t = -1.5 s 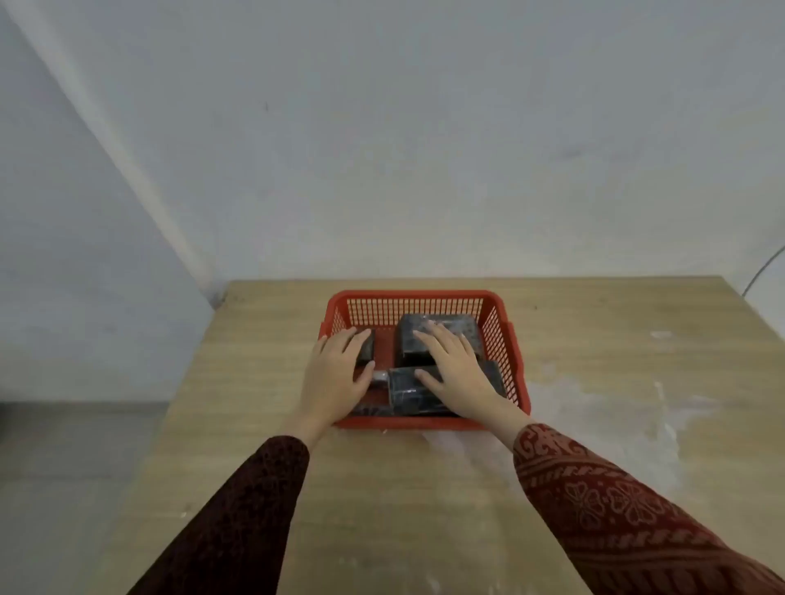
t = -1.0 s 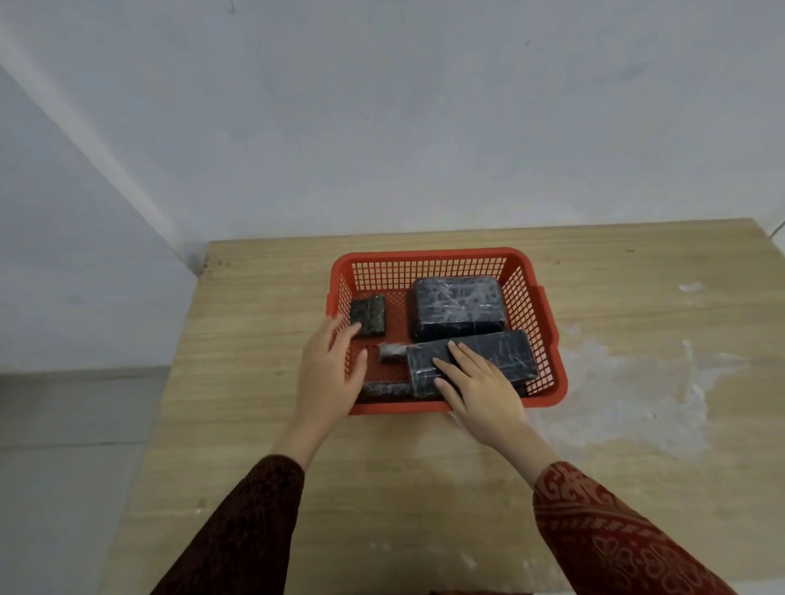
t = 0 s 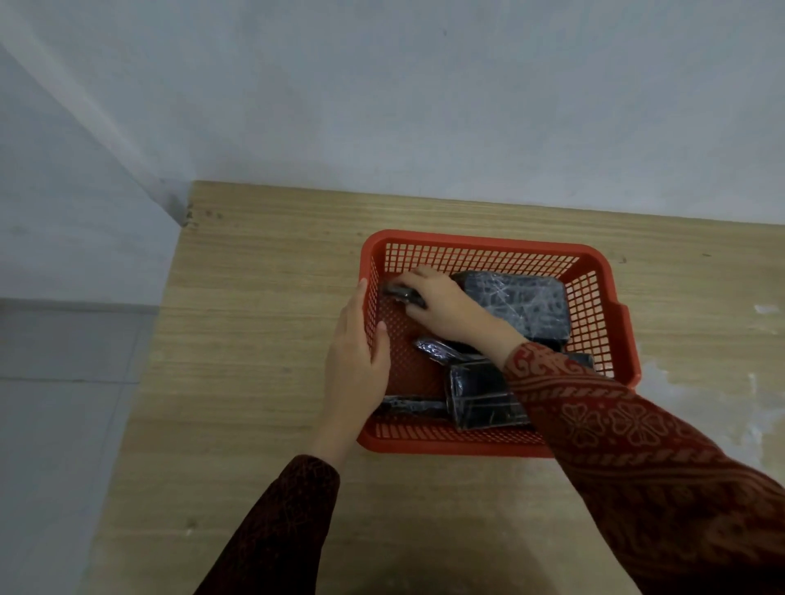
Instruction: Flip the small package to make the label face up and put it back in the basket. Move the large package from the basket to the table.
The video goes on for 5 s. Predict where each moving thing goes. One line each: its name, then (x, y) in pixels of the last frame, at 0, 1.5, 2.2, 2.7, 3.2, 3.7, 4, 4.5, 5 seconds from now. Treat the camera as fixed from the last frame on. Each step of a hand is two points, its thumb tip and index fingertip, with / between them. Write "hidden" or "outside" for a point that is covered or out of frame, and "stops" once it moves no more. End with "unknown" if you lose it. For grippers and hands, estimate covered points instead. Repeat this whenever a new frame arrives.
large flat black package: (505, 391) (505, 391) (533, 403) (511, 526) stops
small narrow black package: (439, 352) (439, 352) (439, 352) (439, 352) (451, 373) (421, 346) (404, 335) (405, 326) (407, 327)
left hand: (379, 320)/(359, 278) (383, 329)/(362, 282) (426, 444)/(425, 426) (423, 444)/(421, 435) (411, 433)/(421, 428) (379, 364)/(366, 318) stops
right hand: (407, 303)/(398, 285) (410, 329)/(407, 293) (526, 457)/(523, 381) (510, 592)/(502, 517) (457, 410)/(457, 393) (428, 369)/(429, 348) (418, 337)/(412, 323) (415, 336)/(416, 313) (524, 417)/(516, 367)

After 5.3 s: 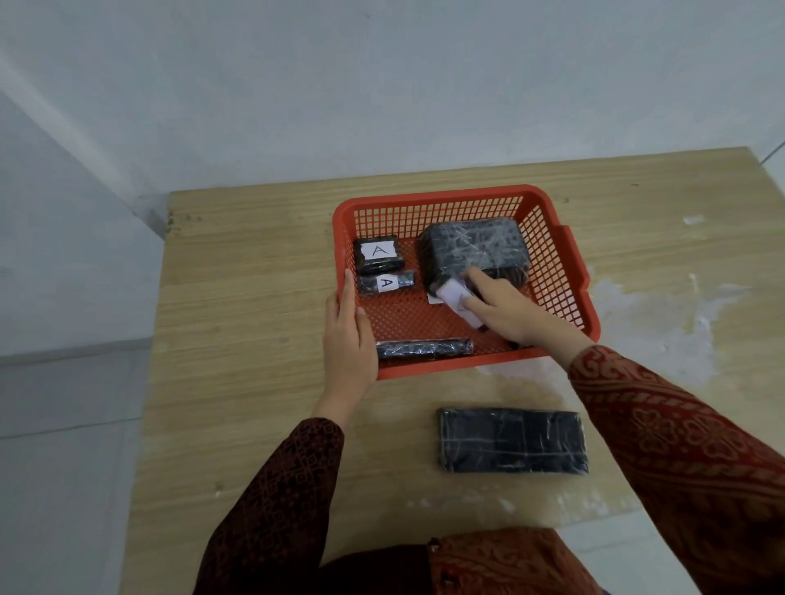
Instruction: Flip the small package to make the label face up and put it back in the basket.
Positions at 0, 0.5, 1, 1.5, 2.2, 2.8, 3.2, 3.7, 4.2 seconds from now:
small black package with wide label: (461, 301) (407, 292) (394, 308) stops
tiny black package: (533, 335) (533, 335) (533, 335) (525, 342) (485, 298) (442, 308) (399, 329) (390, 330) (383, 331)
left hand: (359, 307)/(345, 267) (355, 309)/(342, 268) (354, 308)/(345, 270) (365, 311)/(358, 276) stops
right hand: (460, 303)/(462, 298) (403, 295)/(401, 272) (395, 307)/(420, 304) (503, 341)/(523, 309) (482, 310)/(476, 285) (443, 308)/(443, 291) (405, 334)/(416, 322) (403, 330)/(413, 320) (451, 358)/(447, 338)

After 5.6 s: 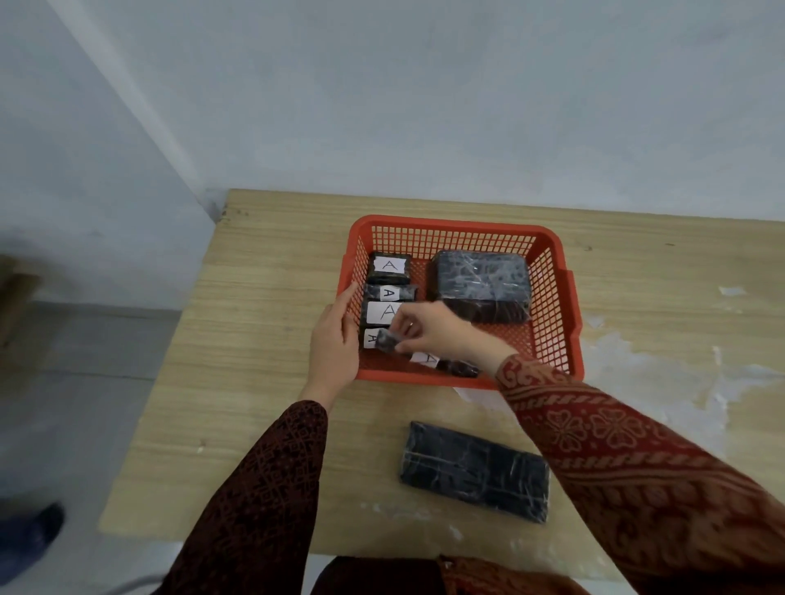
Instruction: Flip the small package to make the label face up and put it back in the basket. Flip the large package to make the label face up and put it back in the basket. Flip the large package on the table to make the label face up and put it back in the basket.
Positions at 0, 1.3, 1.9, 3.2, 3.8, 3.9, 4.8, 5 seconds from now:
large flat black package: (475, 471) (475, 471) (475, 471) (475, 471) (470, 469) (462, 463) (507, 387) (506, 354)
large thick black package: (480, 286) (480, 286) (481, 281) (489, 272) stops
left hand: (348, 315)/(353, 282) (413, 313)/(407, 281) (454, 275)/(431, 251) (467, 304)/(466, 268) (449, 415)/(440, 393) (443, 459)/(433, 420) (457, 402)/(456, 368) (459, 365)/(444, 330)
right hand: (396, 350)/(392, 335) (511, 318)/(518, 297) (530, 313)/(555, 270) (504, 330)/(505, 304) (496, 469)/(496, 442) (494, 514)/(486, 455) (573, 395)/(578, 375) (567, 353)/(581, 329)

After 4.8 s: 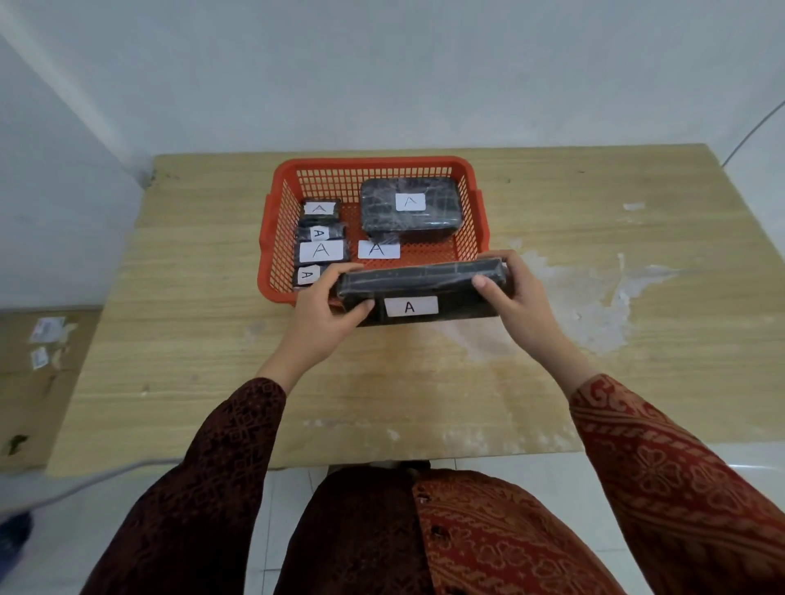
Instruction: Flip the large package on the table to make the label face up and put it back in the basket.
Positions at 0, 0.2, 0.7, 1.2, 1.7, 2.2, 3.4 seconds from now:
large flat black package: (423, 292) (422, 265) (406, 251) (408, 261) stops
left hand: (373, 303)/(367, 271) (372, 271)/(355, 240) (365, 255)/(351, 238) (375, 270)/(348, 239) (383, 284)/(360, 239) (391, 273)/(377, 272) (310, 252)/(317, 241)
right hand: (470, 279)/(477, 265) (468, 250)/(483, 231) (436, 268)/(458, 228) (430, 271)/(440, 259) (412, 277)/(436, 283) (406, 278)/(432, 270) (415, 286)/(420, 280)

